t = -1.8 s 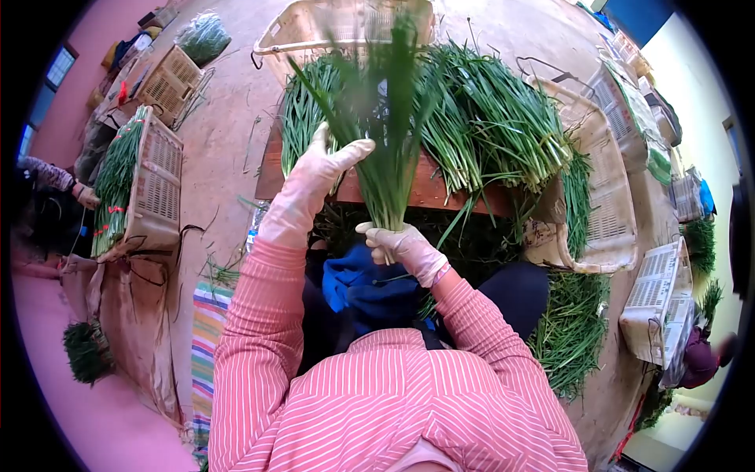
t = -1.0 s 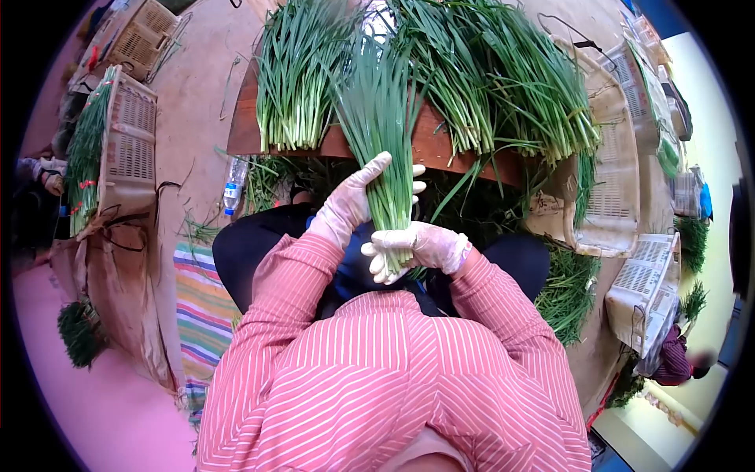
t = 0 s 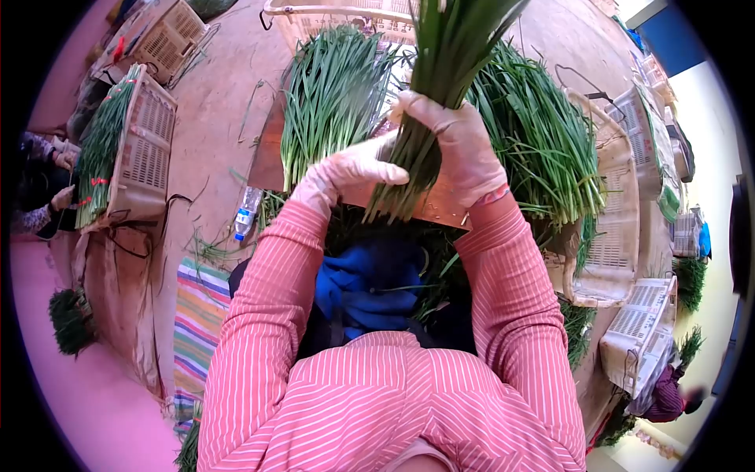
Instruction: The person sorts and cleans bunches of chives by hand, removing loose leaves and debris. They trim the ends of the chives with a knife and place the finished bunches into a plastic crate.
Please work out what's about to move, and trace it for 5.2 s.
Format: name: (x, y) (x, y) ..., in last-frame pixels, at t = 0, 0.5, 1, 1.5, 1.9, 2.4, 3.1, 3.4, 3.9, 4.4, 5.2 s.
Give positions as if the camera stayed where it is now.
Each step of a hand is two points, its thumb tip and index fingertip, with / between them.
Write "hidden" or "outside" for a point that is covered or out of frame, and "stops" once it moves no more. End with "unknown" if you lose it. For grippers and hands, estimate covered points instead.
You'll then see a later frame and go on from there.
bunch of green chives: (439, 88) (417, 154) (371, 98) (320, 108) (313, 111) (324, 107) hidden hidden hidden hidden hidden
bunch of green chives: (475, 133) (475, 133) (475, 133) (475, 133) (475, 133) (475, 133) (460, 128) (442, 126) (433, 131) (427, 130) (396, 190)
left hand: (408, 188)/(431, 157) (427, 244)/(433, 246) (325, 141)/(272, 110) (292, 128)/(287, 103) (311, 128)/(287, 100) (318, 128)/(293, 99) (325, 110)/(277, 81) (311, 113)/(259, 104) (296, 114)/(253, 108) (440, 205)/(416, 189) (413, 254)/(423, 255)
right hand: (410, 101)/(402, 99) (405, 147)/(400, 149) (360, 59)/(357, 62) (296, 87)/(300, 95) (295, 80)/(332, 46) (331, 130)/(345, 101) (463, 193)/(506, 176) (434, 203)/(471, 182) (415, 204)/(486, 174) (444, 207)/(468, 190) (435, 259)/(436, 264)

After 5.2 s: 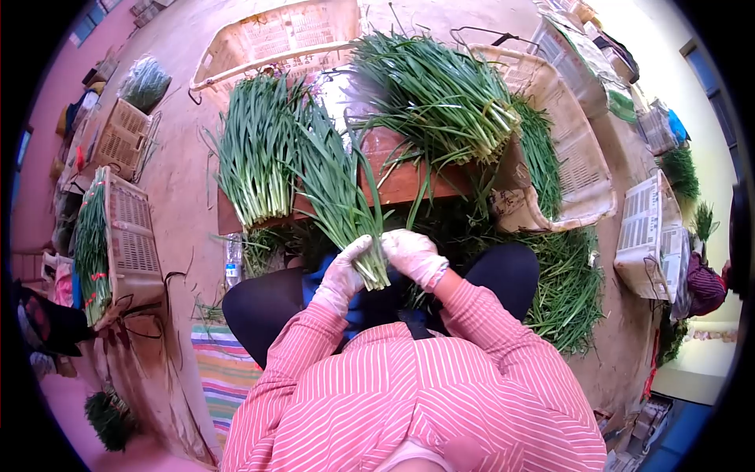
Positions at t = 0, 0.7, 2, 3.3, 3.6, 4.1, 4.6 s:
bunch of green chives: (340, 195) (359, 198) (253, 210) (258, 247) (252, 245) (253, 248) (233, 258)
left hand: (364, 240)/(376, 237) (386, 271)/(389, 255) (211, 193)/(218, 179) (232, 234)/(239, 221) (218, 234)/(226, 220) (222, 235)/(230, 217) (192, 258)/(193, 235)
right hand: (384, 235)/(391, 242) (373, 210)/(362, 209) (396, 219)/(393, 221) (349, 248)/(344, 236) (385, 216)/(376, 204) (353, 250)/(350, 233) (448, 218)/(450, 201)

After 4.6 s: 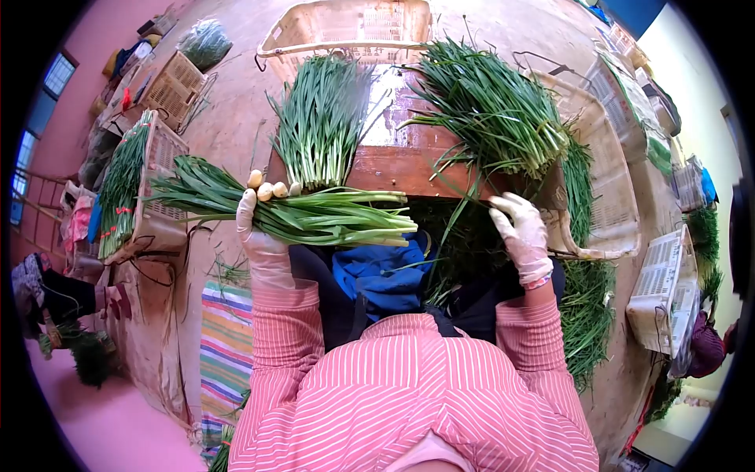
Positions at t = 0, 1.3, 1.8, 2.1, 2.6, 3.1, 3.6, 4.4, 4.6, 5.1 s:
bunch of green chives: (283, 210) (296, 154) (325, 125) (319, 180) (331, 198) (330, 201) (333, 202) (327, 192) (315, 195) (325, 203)
left hand: (248, 195)/(256, 173) (345, 194)/(359, 179) (294, 201)/(336, 142) (325, 176)/(336, 147) (291, 186)/(334, 156) (305, 182)/(310, 161) (320, 187)/(324, 167) (286, 181)/(292, 165) (263, 185)/(268, 167) (297, 191)/(303, 172)
right hand: (494, 215)/(498, 201) (381, 284)/(380, 177) (385, 224)/(401, 147) (384, 229)/(378, 157) (430, 223)/(412, 199) (457, 193)/(461, 170) (405, 224)/(410, 220) (525, 214)/(523, 215) (529, 219)/(541, 211) (420, 208)/(418, 198)

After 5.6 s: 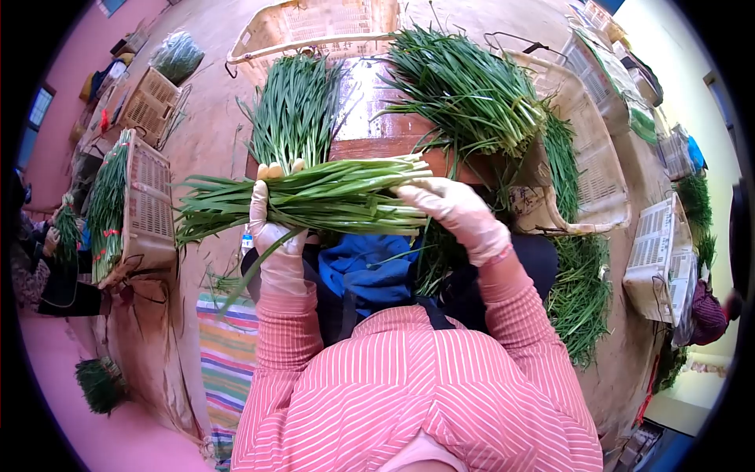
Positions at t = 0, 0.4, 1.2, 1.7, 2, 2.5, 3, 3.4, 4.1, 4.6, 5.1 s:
bunch of green chives: (304, 198) (307, 201) (301, 202) (310, 202) (313, 199) (299, 196) (288, 196) (289, 197) (301, 204) (331, 196) (286, 196)
left hand: (254, 187)/(261, 167) (265, 185)/(278, 169) (264, 187)/(281, 173) (273, 190)/(302, 164) (271, 188)/(287, 168) (265, 193)/(271, 166) (258, 193)/(258, 170) (262, 197)/(262, 169) (311, 192)/(316, 169) (350, 196)/(357, 176) (257, 188)/(254, 163)
right hand: (409, 191)/(405, 187) (429, 187)/(421, 188) (476, 177)/(474, 158) (416, 206)/(394, 174) (423, 166)/(412, 112) (376, 218)/(381, 183) (422, 242)/(423, 237) (397, 229)/(390, 212) (377, 291)/(378, 282) (353, 256)/(357, 261) (496, 256)/(492, 250)

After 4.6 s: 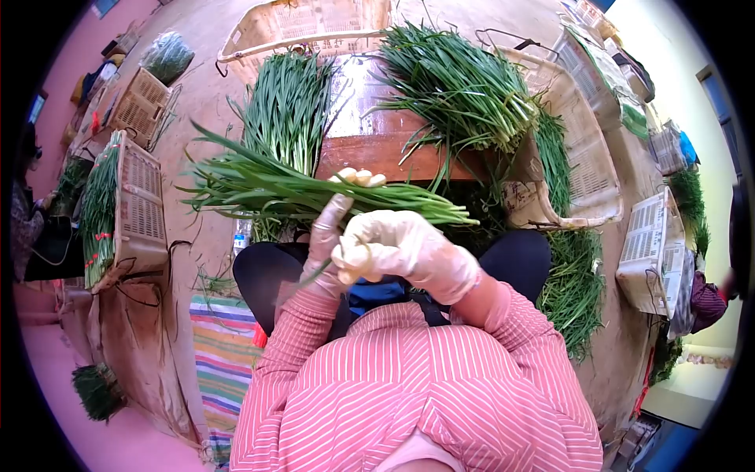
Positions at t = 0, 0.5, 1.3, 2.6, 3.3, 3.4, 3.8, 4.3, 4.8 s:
bunch of green chives: (324, 192) (279, 194) (274, 201) (285, 199) (293, 183) (288, 174) (349, 124) (397, 132) (340, 151)
left hand: (344, 193)/(350, 172) (249, 186)/(246, 161) (221, 203)/(215, 178) (235, 191)/(243, 168) (280, 164)/(292, 145) (288, 153)/(302, 139) (340, 94)/(346, 105) (414, 191)/(408, 193) (385, 200)/(388, 187)
right hand: (350, 253)/(353, 258) (491, 250)/(488, 245) (451, 186)/(448, 200) (445, 150)/(432, 142) (414, 211)/(369, 178) (389, 250)/(350, 193) (371, 230)/(366, 229) (401, 214)/(399, 216) (411, 217)/(404, 199)

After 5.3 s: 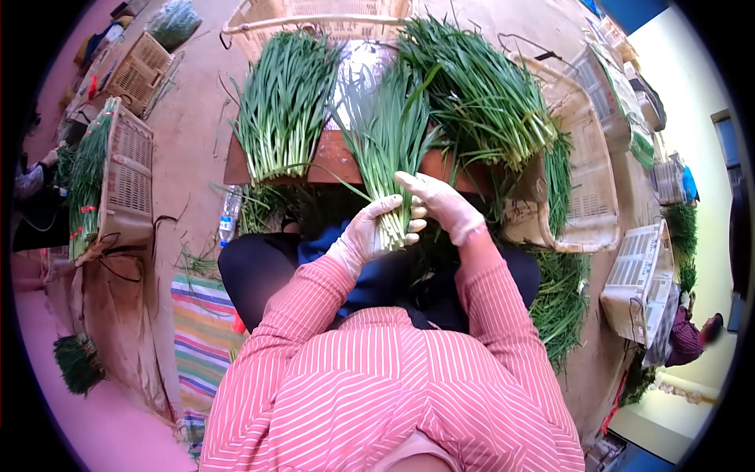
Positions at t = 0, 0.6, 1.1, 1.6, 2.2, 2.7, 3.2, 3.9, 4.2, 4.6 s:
bunch of green chives: (387, 147) (395, 166) (392, 66) (493, 108) (536, 230) (532, 229) (538, 230) (457, 151) (380, 154) (375, 151)
left hand: (391, 198)/(417, 198) (410, 223)/(423, 223) (406, 132)/(410, 116) (394, 115)/(392, 66) (426, 256)/(413, 261) (426, 261)/(422, 247) (388, 238)/(382, 237) (429, 273)/(444, 233) (393, 201)/(414, 205) (394, 208)/(414, 207)
right hand: (404, 177)/(398, 185) (393, 145)/(373, 154) (369, 129)/(367, 110) (458, 113)/(448, 92) (577, 206)/(559, 162) (567, 208)/(557, 218) (579, 209)/(570, 221) (445, 139)/(415, 115) (403, 138)/(417, 134) (405, 220)/(419, 192)

